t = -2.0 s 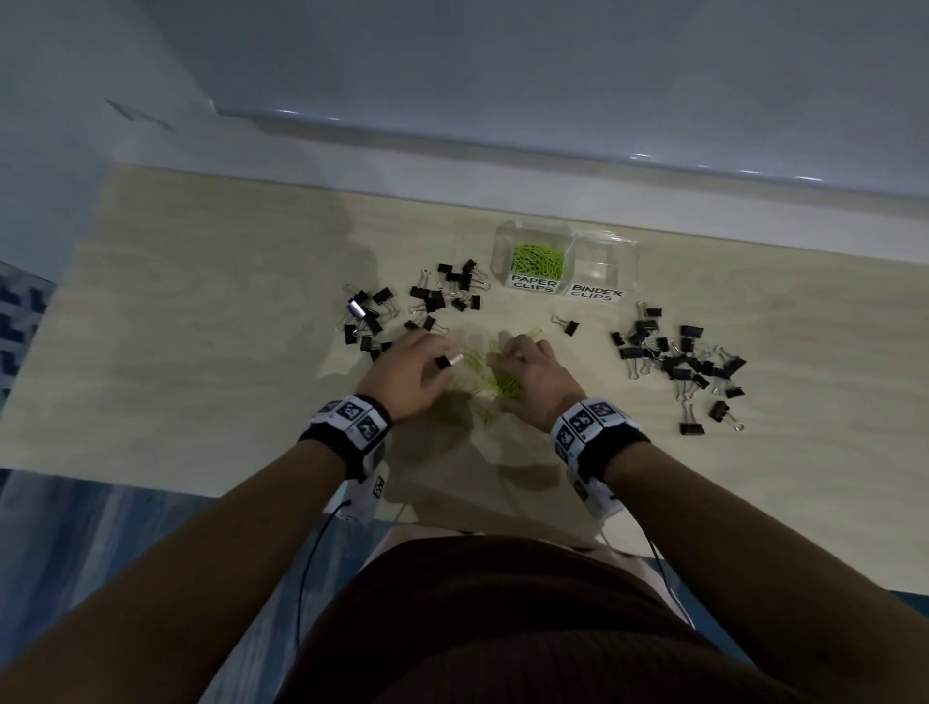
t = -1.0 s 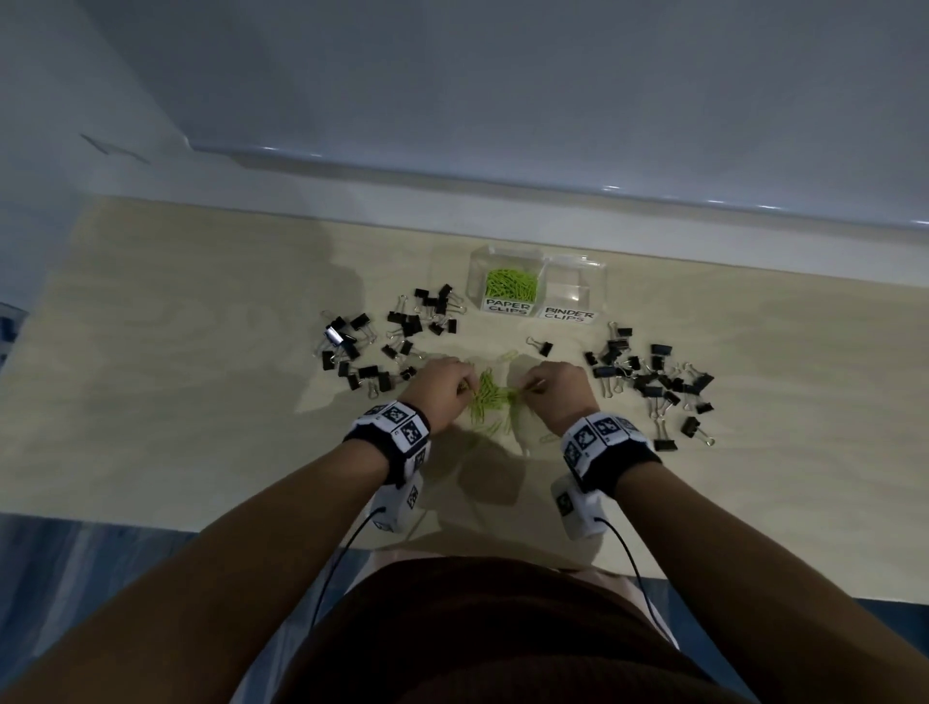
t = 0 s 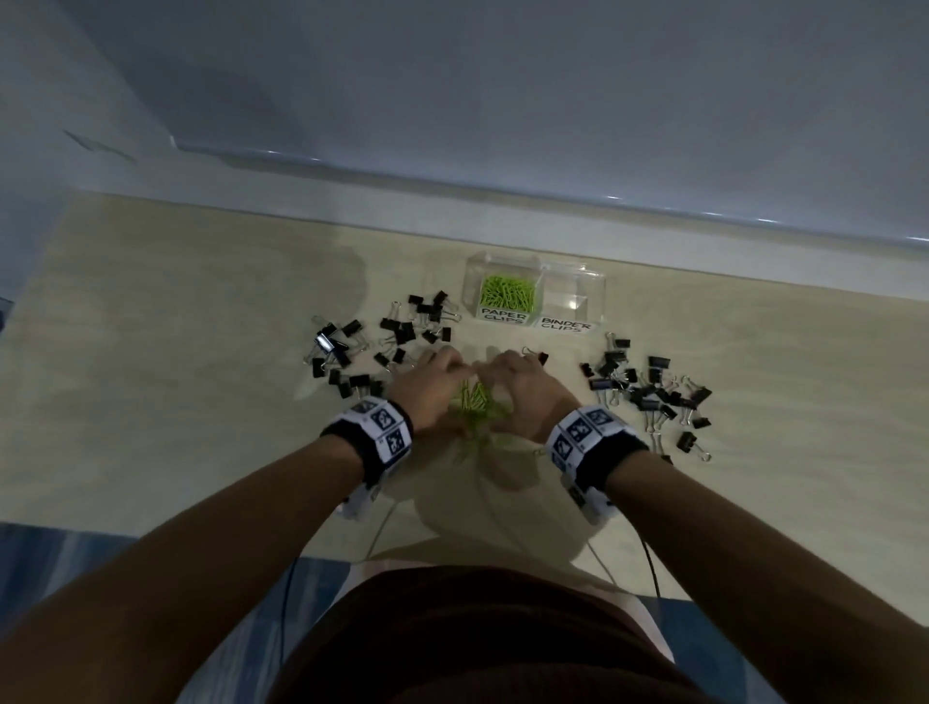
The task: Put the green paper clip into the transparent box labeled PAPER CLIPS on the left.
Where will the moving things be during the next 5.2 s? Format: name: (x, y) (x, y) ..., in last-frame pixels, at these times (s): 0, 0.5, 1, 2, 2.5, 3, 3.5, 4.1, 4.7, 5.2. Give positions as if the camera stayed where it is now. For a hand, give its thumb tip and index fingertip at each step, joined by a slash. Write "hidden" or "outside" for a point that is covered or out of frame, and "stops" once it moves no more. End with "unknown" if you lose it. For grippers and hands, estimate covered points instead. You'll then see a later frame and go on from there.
bunch of green paper clips: (476, 401) (481, 409) (492, 418) (479, 410) (486, 413) (504, 409) (504, 409) (490, 404) (491, 422) hidden
left hand: (449, 403)/(475, 371) (461, 410)/(464, 399) (485, 311)/(487, 306) (464, 429)/(465, 375) (471, 421)/(469, 403) (473, 393)/(479, 388) (512, 285)/(506, 264) (468, 389)/(487, 379) (464, 410)/(478, 389) (491, 302)/(489, 303)
right hand: (489, 426)/(482, 379) (507, 417)/(501, 413) (524, 293)/(524, 287) (506, 405)/(508, 383) (506, 415)/(495, 396) (539, 382)/(538, 380) (535, 290)/(528, 275) (512, 431)/(506, 405) (510, 426)/(501, 410) (537, 321)/(534, 322)

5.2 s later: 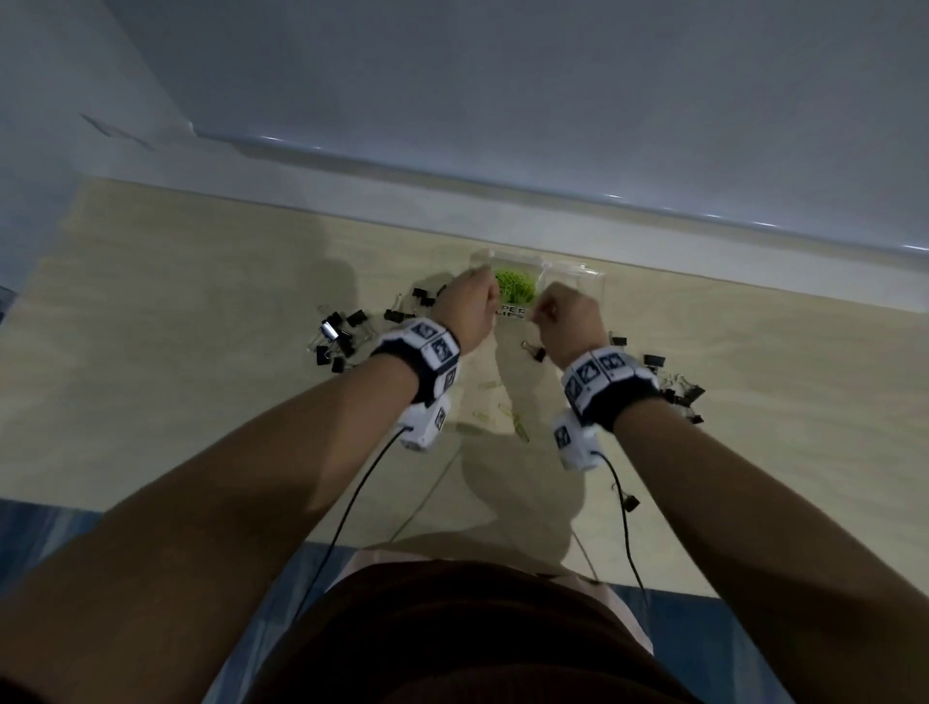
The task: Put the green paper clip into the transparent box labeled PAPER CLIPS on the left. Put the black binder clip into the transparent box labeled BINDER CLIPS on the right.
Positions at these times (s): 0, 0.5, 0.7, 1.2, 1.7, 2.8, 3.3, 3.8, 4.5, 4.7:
bunch of black binder clips: (348, 332) (348, 332) (348, 332) (348, 332) (348, 332) (348, 332) (392, 332) (447, 356) (506, 386) (495, 393)
bunch of black binder clips: (671, 385) (671, 385) (671, 385) (671, 385) (671, 385) (671, 385) (671, 385) (636, 376) (562, 380) (562, 380)
left hand: (493, 295)/(491, 296) (433, 344)/(436, 340) (412, 381)/(410, 378) (464, 391)/(469, 389) (477, 418)/(480, 417) (480, 281)/(485, 268) (405, 379)/(375, 333) (432, 318)/(426, 281) (480, 419)/(481, 404) (504, 433)/(496, 418)
right hand: (537, 314)/(535, 315) (505, 364)/(499, 359) (494, 382)/(490, 378) (524, 392)/(517, 399) (520, 411)/(509, 410) (529, 437)/(519, 432) (529, 278)/(522, 284) (673, 345)/(681, 333) (608, 434)/(601, 419) (623, 490)/(625, 467)

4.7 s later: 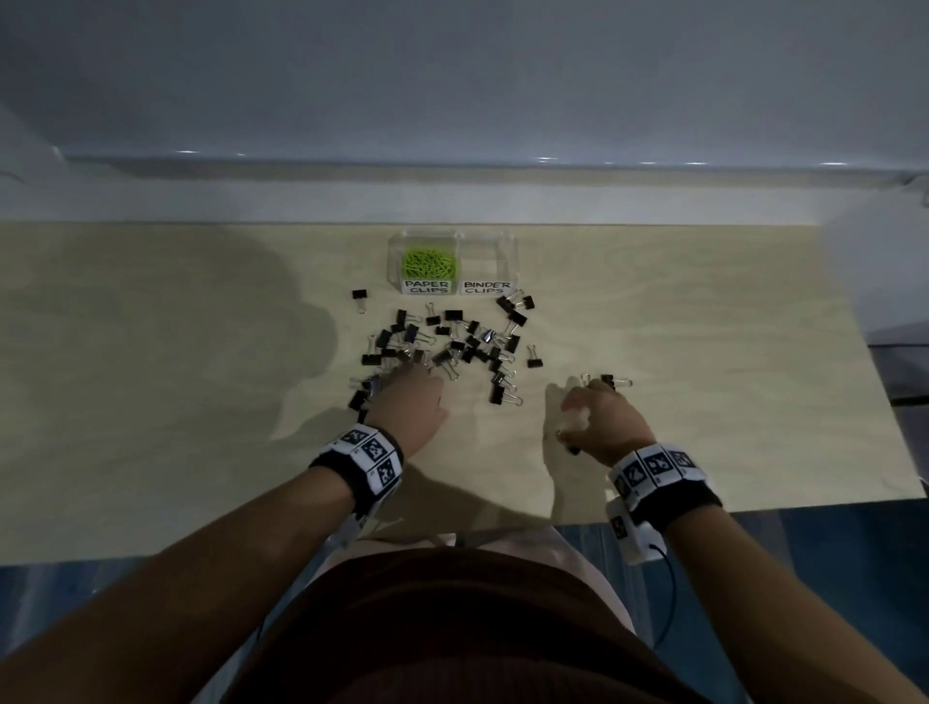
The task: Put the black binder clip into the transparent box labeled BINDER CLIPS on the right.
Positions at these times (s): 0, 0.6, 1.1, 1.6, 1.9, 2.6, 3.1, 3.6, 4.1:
black binder clip: (575, 447) (596, 401) (557, 389) hidden hidden hidden hidden hidden hidden
bunch of black binder clips: (399, 356) (417, 337) (417, 337) (417, 337) (417, 337) (417, 337) (417, 337) (417, 337) (437, 317)
black binder clip: (608, 382) (608, 382) (608, 382) (612, 381) (614, 381) (528, 359) (532, 277) hidden hidden
left hand: (444, 404)/(436, 391) (495, 402)/(503, 391) (496, 382)/(494, 367) (492, 264)/(490, 248) (476, 381)/(502, 379) (472, 356)/(473, 347) (467, 350)/(466, 355) (484, 240)/(481, 239) (480, 371)/(483, 321)
right hand: (566, 435)/(564, 414) (592, 409)/(589, 389) (551, 391)/(556, 387) (545, 274)/(539, 253) (616, 394)/(600, 377) (529, 362)/(528, 356) (523, 285)/(528, 274) (528, 308)/(517, 295) (500, 361)/(491, 317)

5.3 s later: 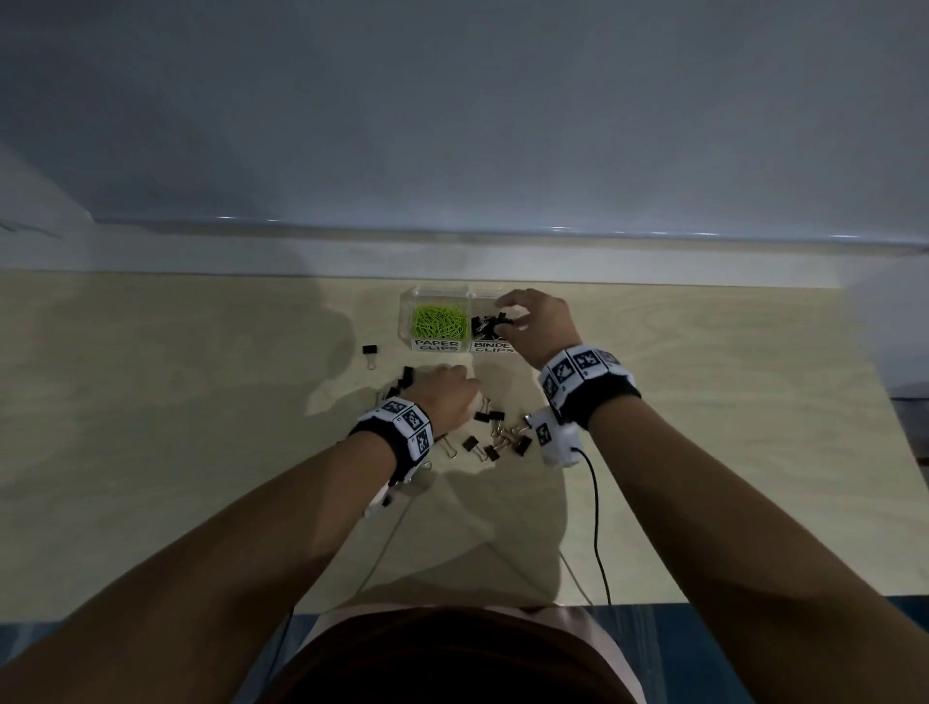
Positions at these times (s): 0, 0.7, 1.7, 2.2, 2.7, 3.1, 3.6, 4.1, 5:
bunch of black binder clips: (443, 421) (443, 421) (443, 421) (443, 421) (443, 421) (443, 421) (443, 421) (443, 421) (382, 428)
bunch of black binder clips: (498, 434) (498, 434) (498, 434) (498, 434) (498, 434) (472, 455) (480, 451) hidden hidden
left hand: (468, 404)/(464, 399) (468, 424)/(474, 405) (472, 365)/(458, 377) (491, 375)/(500, 378) (481, 421)/(481, 415) (443, 450)/(456, 440) (448, 458)/(444, 446) (483, 341)/(482, 341) (427, 454)/(427, 441)
right hand: (503, 325)/(497, 309) (539, 430)/(535, 421) (526, 338)/(513, 332) (497, 429)/(495, 419) (502, 441)/(509, 434) (491, 463)/(481, 449) (494, 458)/(495, 449) (517, 331)/(510, 325) (469, 414)/(463, 407)

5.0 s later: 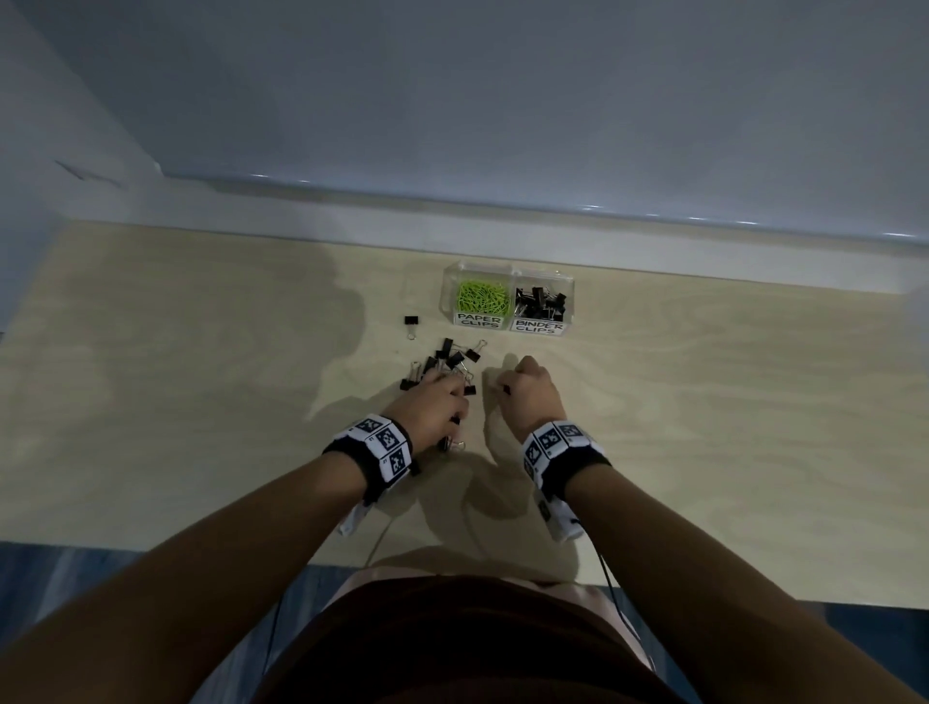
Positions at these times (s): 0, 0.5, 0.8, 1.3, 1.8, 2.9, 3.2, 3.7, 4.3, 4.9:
black binder clip: (411, 321) (411, 321) (411, 321) (411, 320) (411, 319) (430, 367) (429, 369) (523, 301) hidden hidden
bunch of black binder clips: (443, 385) (447, 380) (437, 393) (437, 393) (437, 393) (437, 393) (437, 393) (437, 393) (428, 415) (418, 431)
black binder clip: (507, 389) (523, 394) (551, 359) hidden hidden hidden hidden hidden hidden hidden
black binder clip: (524, 415) (524, 415) (524, 415) (526, 409) (493, 367) (507, 398) (511, 398) (556, 270) hidden hidden
left hand: (463, 425)/(463, 413) (456, 414)/(454, 407) (456, 405)/(449, 407) (543, 286)/(544, 290) (404, 317)/(420, 306) (433, 376)/(432, 362) (435, 376)/(431, 360) (533, 313)/(522, 302) (439, 406)/(459, 379) (445, 400)/(451, 381)
right hand: (507, 390)/(500, 383) (521, 395)/(520, 393) (546, 366)/(540, 361) (532, 410)/(521, 404) (489, 375)/(477, 361) (514, 401)/(516, 398) (521, 403)/(512, 399) (562, 280)/(562, 272) (481, 406)/(471, 403) (471, 389)/(459, 375)

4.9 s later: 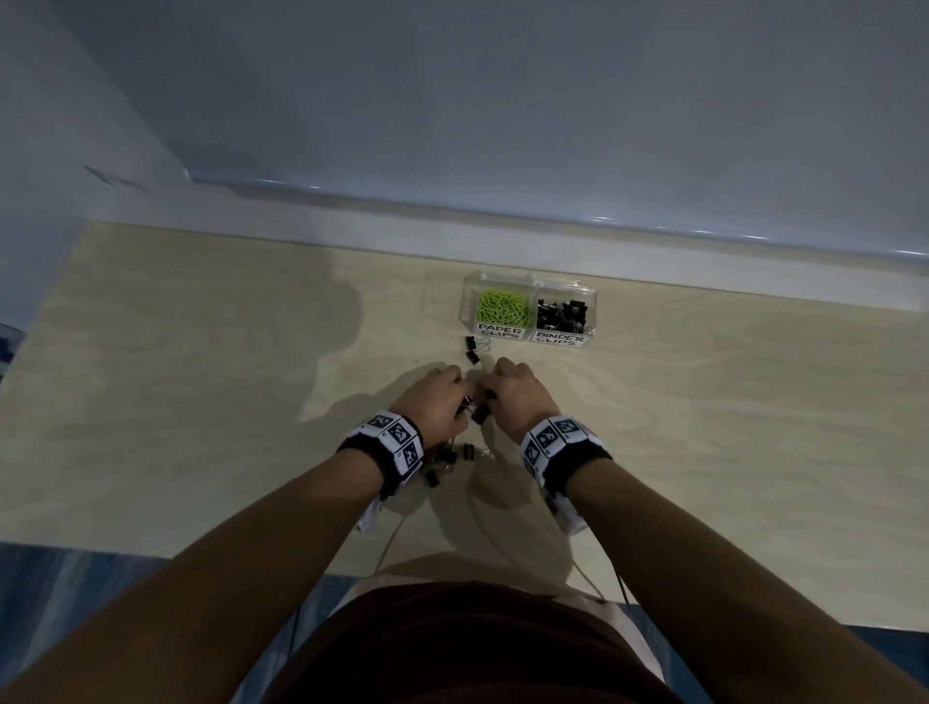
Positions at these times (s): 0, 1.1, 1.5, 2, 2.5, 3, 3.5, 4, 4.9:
bunch of black binder clips: (456, 441) (456, 441) (456, 441) (456, 441) (456, 441) (456, 441) (456, 441) (437, 443) (425, 447)
black binder clip: hidden (485, 419) (485, 419) (485, 419) (480, 425) (534, 430) (546, 439) (563, 417) hidden
left hand: (465, 411)/(471, 391) (508, 278)/(511, 286) (445, 357)/(481, 343) (443, 373)/(442, 370) (440, 423)/(443, 413) (515, 371)/(504, 379) (523, 329)/(527, 316) (428, 464)/(447, 436) (428, 441)/(430, 431)
right hand: (491, 400)/(478, 385) (571, 331)/(562, 325) (486, 392)/(476, 379) (495, 402)/(480, 391) (481, 436)/(477, 425) (538, 438)/(534, 437) (541, 450)/(532, 435) (553, 429)/(557, 422) (480, 458)/(460, 436)

